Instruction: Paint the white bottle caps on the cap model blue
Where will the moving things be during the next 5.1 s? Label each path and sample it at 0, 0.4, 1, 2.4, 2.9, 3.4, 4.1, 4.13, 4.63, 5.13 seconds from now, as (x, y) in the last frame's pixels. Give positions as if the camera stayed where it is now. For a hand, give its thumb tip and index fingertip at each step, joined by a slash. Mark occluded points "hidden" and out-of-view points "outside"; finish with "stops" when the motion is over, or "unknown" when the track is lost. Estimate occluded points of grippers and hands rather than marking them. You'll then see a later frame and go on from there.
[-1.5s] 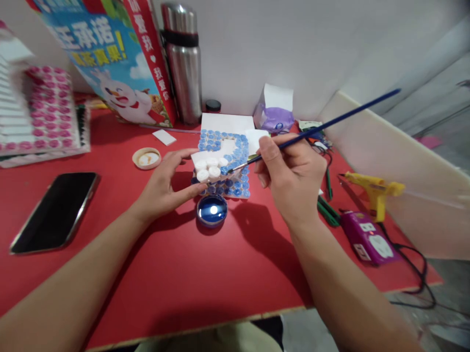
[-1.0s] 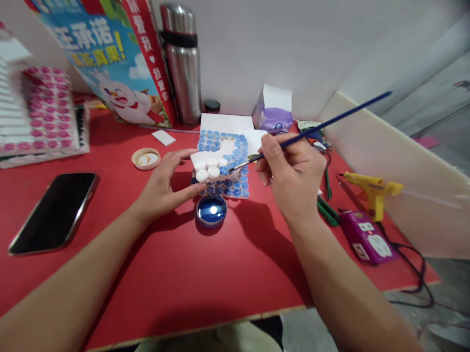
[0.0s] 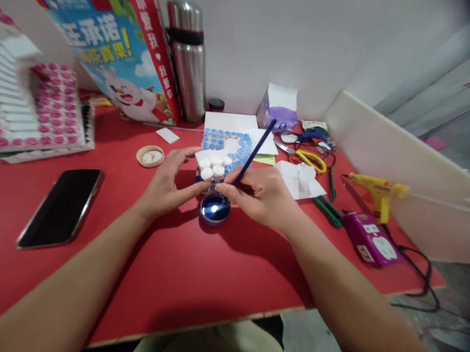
long blue paintbrush: (248, 162) (241, 168) (272, 146) (334, 132) (329, 134) (326, 134) (334, 133) (328, 134) (328, 134) (350, 121)
right hand: (211, 185)/(221, 197) (208, 190)/(219, 200) (222, 172)/(235, 183) (269, 136)/(267, 160) (265, 136)/(266, 159) (262, 136)/(263, 158) (259, 138)/(260, 160) (257, 139)/(259, 161) (261, 135)/(263, 157) (291, 106)/(281, 138)

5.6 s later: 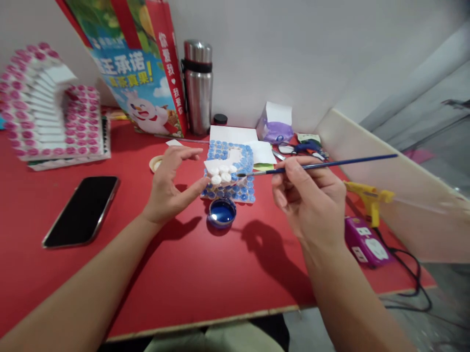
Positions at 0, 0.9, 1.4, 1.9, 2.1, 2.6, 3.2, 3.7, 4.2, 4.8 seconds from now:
long blue paintbrush: (317, 165) (290, 156) (324, 146) (287, 159) (271, 166) (258, 174) (257, 175) (278, 165) (294, 158) (316, 155)
left hand: (210, 177)/(205, 154) (222, 170)/(213, 175) (144, 136)/(145, 146) (190, 166)/(179, 143) (193, 161)/(189, 149) (194, 158)/(191, 148) (195, 157)/(193, 150) (201, 163)/(203, 155) (210, 174)/(208, 157) (222, 191)/(212, 159)
right hand: (285, 155)/(282, 167) (259, 142)/(259, 156) (307, 131)/(302, 145) (255, 164)/(258, 175) (236, 179)/(244, 191) (227, 190)/(232, 197) (227, 189)/(234, 198) (238, 179)/(244, 191) (249, 169)/(254, 184) (277, 151)/(271, 164)

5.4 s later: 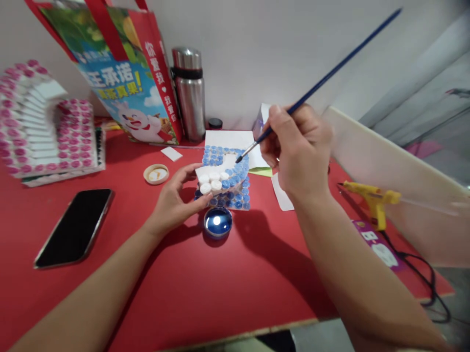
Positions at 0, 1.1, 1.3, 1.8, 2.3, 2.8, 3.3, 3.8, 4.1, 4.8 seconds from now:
long blue paintbrush: (319, 85) (272, 112) (268, 114) (271, 116) (267, 117) (270, 118) (271, 114) (267, 113) (263, 113) (267, 109)
right hand: (267, 96)/(269, 134) (227, 137)/(235, 155) (226, 137)/(235, 157) (232, 130)/(240, 156) (231, 131)/(243, 157) (231, 130)/(239, 156) (228, 133)/(234, 157) (225, 138)/(230, 157) stops

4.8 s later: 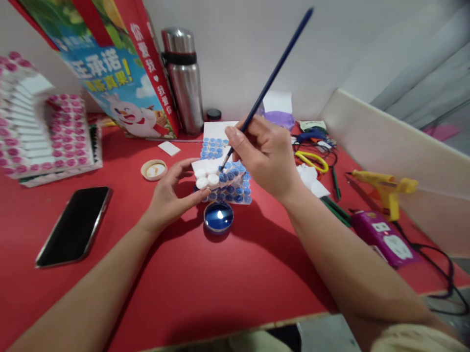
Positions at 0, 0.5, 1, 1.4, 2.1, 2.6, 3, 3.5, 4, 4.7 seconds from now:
long blue paintbrush: (267, 89) (266, 93) (265, 92) (272, 89) (265, 95) (269, 91) (267, 98) (263, 101) (262, 95) (268, 84)

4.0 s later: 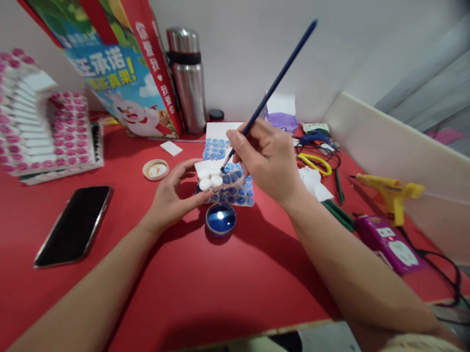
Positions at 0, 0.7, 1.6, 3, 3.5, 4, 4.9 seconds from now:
long blue paintbrush: (269, 96) (276, 85) (275, 92) (275, 94) (272, 94) (273, 100) (270, 101)
right hand: (221, 127)/(231, 148) (221, 124)/(242, 149) (223, 122)/(243, 146) (230, 124)/(246, 149) (231, 125)/(247, 150) (231, 121)/(249, 147) (227, 118)/(248, 148)

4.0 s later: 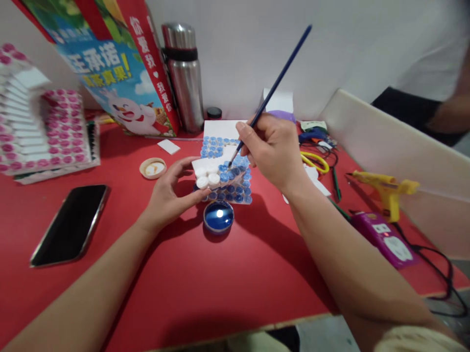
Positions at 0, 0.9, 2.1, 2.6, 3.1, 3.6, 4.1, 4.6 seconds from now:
long blue paintbrush: (270, 96) (268, 97) (273, 88) (306, 79) (249, 161) (236, 179) (248, 163) (301, 66)
right hand: (228, 118)/(247, 144) (224, 115)/(246, 145) (221, 114)/(245, 148) (245, 90)/(254, 134) (212, 191)/(224, 197) (213, 196)/(213, 202) (214, 189)/(227, 194) (250, 73)/(264, 109)

